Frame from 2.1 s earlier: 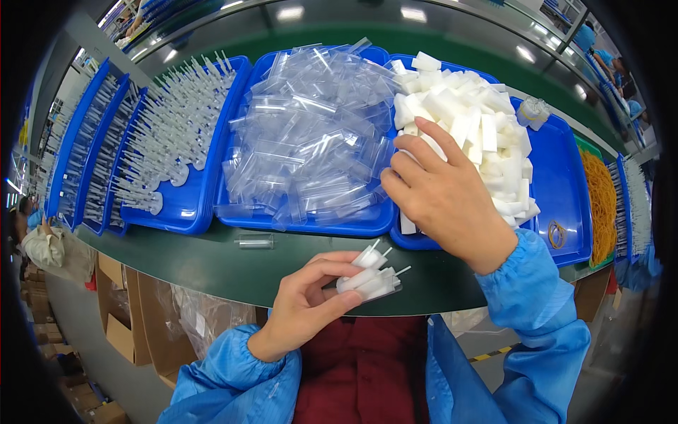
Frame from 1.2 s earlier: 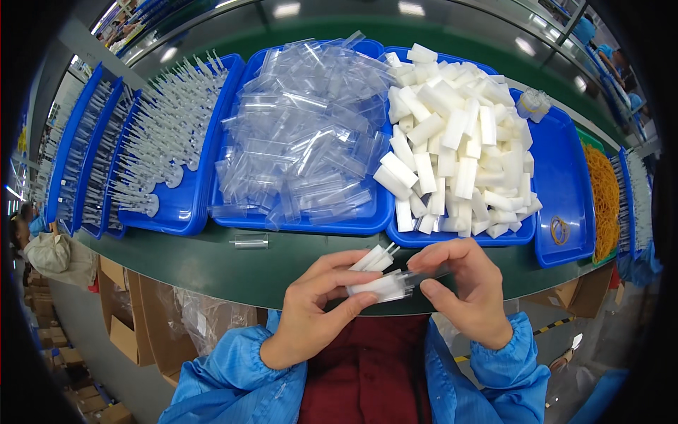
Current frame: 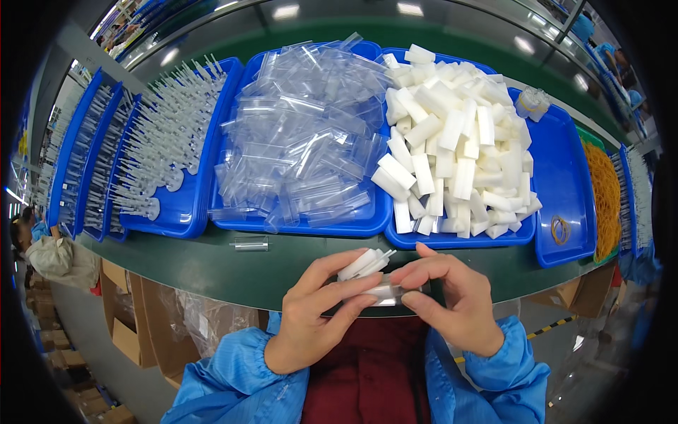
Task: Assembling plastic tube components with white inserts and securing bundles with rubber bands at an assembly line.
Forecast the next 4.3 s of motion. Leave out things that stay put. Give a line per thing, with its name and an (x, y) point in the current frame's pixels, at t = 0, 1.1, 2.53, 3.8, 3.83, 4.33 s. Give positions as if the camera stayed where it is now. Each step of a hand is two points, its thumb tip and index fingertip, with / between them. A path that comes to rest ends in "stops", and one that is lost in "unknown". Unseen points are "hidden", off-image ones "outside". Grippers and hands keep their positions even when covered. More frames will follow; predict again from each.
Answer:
white pronged holder with foam inserts (bundle): (370, 278) (372, 284) (342, 275) (377, 284) (378, 284) (374, 294)
clear plastic sleeve: (396, 294) (382, 303) hidden hidden hidden hidden
clear plastic sleeve: hidden hidden hidden (427, 288) (427, 288) (417, 300)
left hand: (370, 300)/(378, 274) (359, 309)/(359, 266) (334, 294)/(334, 270) (368, 300)/(375, 280) (368, 300)/(376, 281) (378, 308)/(384, 291)
right hand: (405, 300)/(406, 281) (386, 316)/(402, 292) (355, 181)/(342, 152) (411, 286)/(449, 271) (410, 288)/(448, 272) (395, 306)/(432, 282)

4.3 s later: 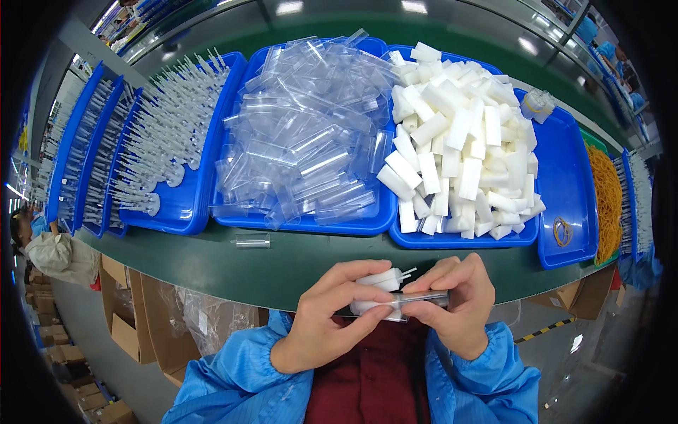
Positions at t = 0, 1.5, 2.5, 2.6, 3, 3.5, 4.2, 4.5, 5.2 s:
white pronged holder with foam inserts (bundle): (378, 294) (335, 274) (364, 278) (365, 278) (368, 276) (370, 283) (369, 269) (389, 273) (395, 285)
clear plastic sleeve: hidden hidden (417, 263) (415, 265) (394, 281) (391, 296) (394, 278) (403, 275) hidden
left hand: (382, 307)/(388, 291) (329, 300)/(336, 273) (358, 301)/(369, 275) (358, 301)/(369, 275) (363, 300)/(372, 274) (372, 300)/(374, 287) (371, 302)/(373, 269) (392, 329)/(392, 274) (381, 318)/(381, 271)
right hand: (398, 306)/(437, 283) (371, 244)/(361, 217) (418, 263)/(428, 232) (423, 261)/(432, 230) (419, 276)/(427, 253) (395, 308)/(408, 297) (390, 295)/(412, 252) (376, 295)/(426, 234) (415, 298)/(430, 264)

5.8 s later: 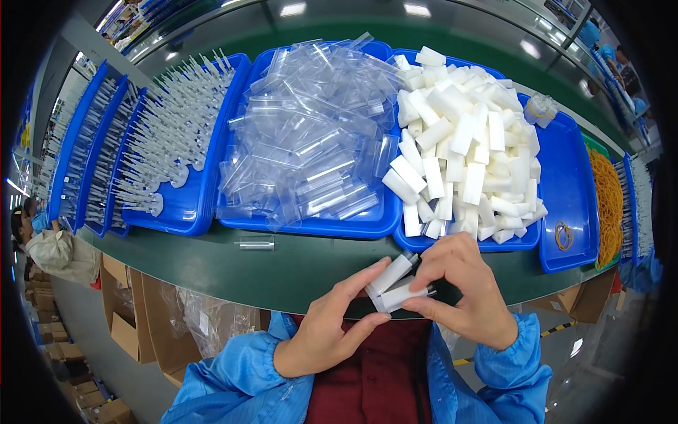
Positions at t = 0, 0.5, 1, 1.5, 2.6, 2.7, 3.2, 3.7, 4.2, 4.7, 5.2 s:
white pronged holder with foam inserts (bundle): (396, 285) (399, 285) (388, 284) (203, 280) (385, 278) (387, 280) (380, 285) (376, 283) (392, 278) (391, 303) (387, 319)
clear plastic sleeve: (255, 243) (255, 243) (255, 243) (255, 243) (431, 273) (430, 278) (423, 286) (416, 286) (410, 276) hidden hidden
left hand: (384, 317)/(378, 265) (385, 314)/(390, 272) (387, 320)/(395, 293) (202, 297)/(188, 279) (377, 299)/(385, 275) (377, 303)/(386, 279) (379, 302)/(384, 280) (377, 303)/(382, 281) (394, 340)/(388, 270) (381, 311)/(398, 281) (407, 337)/(419, 310)
right hand: (410, 309)/(422, 286) (406, 311)/(409, 294) (396, 312)/(407, 294) (293, 283)/(276, 254) (427, 280)/(455, 247) (425, 285)/(453, 253) (413, 291)/(439, 266) (408, 291)/(432, 270) (382, 307)/(417, 245) (380, 326)/(399, 270) (393, 344)/(394, 290)

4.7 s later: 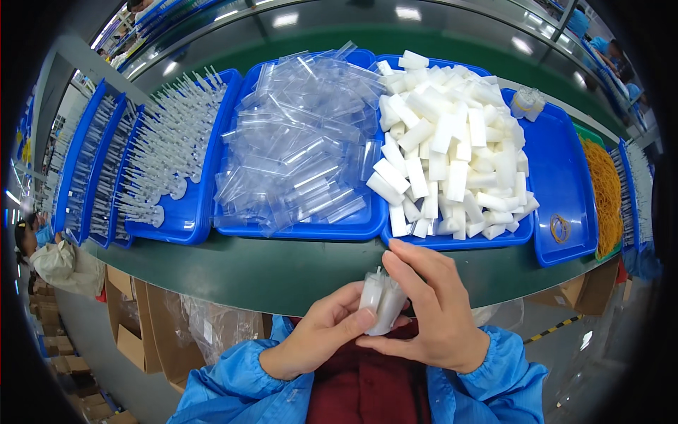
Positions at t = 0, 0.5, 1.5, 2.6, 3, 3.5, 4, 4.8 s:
white pronged holder with foam inserts (bundle): (381, 302) (379, 318) (363, 306) (285, 277) (380, 340) (388, 330) (389, 342) (387, 332)
yellow rubber band: hidden hidden (590, 211) (358, 305) (393, 330) (365, 362) (367, 343) (387, 336)
left hand: (371, 310)/(390, 281) (400, 336)/(413, 310) (396, 328)/(380, 312) (336, 290)/(323, 274) (401, 341)/(392, 262) (395, 327)/(410, 325) (394, 343)/(379, 254) (377, 371)/(381, 295)
right hand: (371, 325)/(384, 269) (387, 344)/(383, 289) (599, 215)/(594, 216) (566, 352)/(518, 344) (381, 386)/(406, 284) (368, 384)/(357, 357) (368, 356)/(372, 317) (392, 365)/(394, 297)

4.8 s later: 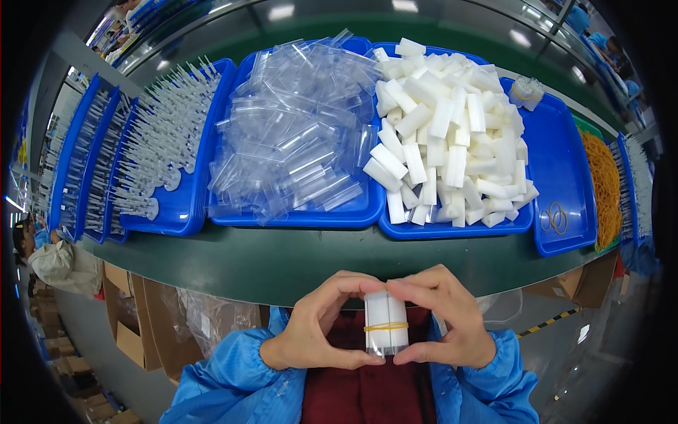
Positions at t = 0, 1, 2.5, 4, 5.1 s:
white pronged holder with foam inserts (bundle): (386, 322) (389, 297) (406, 317) (549, 97) (542, 97)
yellow rubber band: (386, 326) (387, 289) (420, 324) hidden (541, 98)
left hand: (376, 363)/(379, 284) (386, 335)/(379, 266) (388, 340)/(414, 291) (211, 232)/(208, 217) (211, 262)/(201, 250)
right hand: (392, 356)/(393, 286) (396, 324)/(400, 260) (405, 352)/(407, 272) (556, 108)/(558, 77) (409, 203)/(390, 171)

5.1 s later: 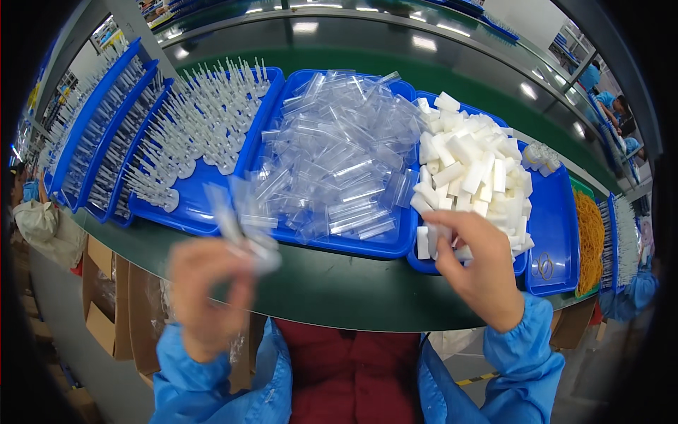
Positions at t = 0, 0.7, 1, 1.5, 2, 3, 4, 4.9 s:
white pronged plastic holder: (246, 228) (400, 298) (384, 294) (381, 287) (386, 286) (402, 321) (393, 300) (397, 310)
white foam wedge: (436, 235) (415, 315) (398, 304) (394, 294) (404, 288) hidden (403, 298) (401, 311)
white foam wedge: hidden (430, 193) (430, 193) (431, 190) (397, 307) (407, 328) (414, 329) (431, 300)
left hand: (246, 270)/(247, 258) (376, 326)/(396, 316) (367, 326)/(390, 316) (361, 319)/(388, 311) (370, 323)/(392, 312) (379, 334)/(392, 321) (380, 334)/(397, 321) (381, 352)/(405, 337)
right hand: (439, 242)/(430, 213) (426, 316)/(425, 283) (455, 271)/(455, 251) (440, 205)/(436, 182) (409, 317)/(396, 288) (411, 323)/(410, 295) (415, 337)/(407, 307) (442, 292)/(439, 277)

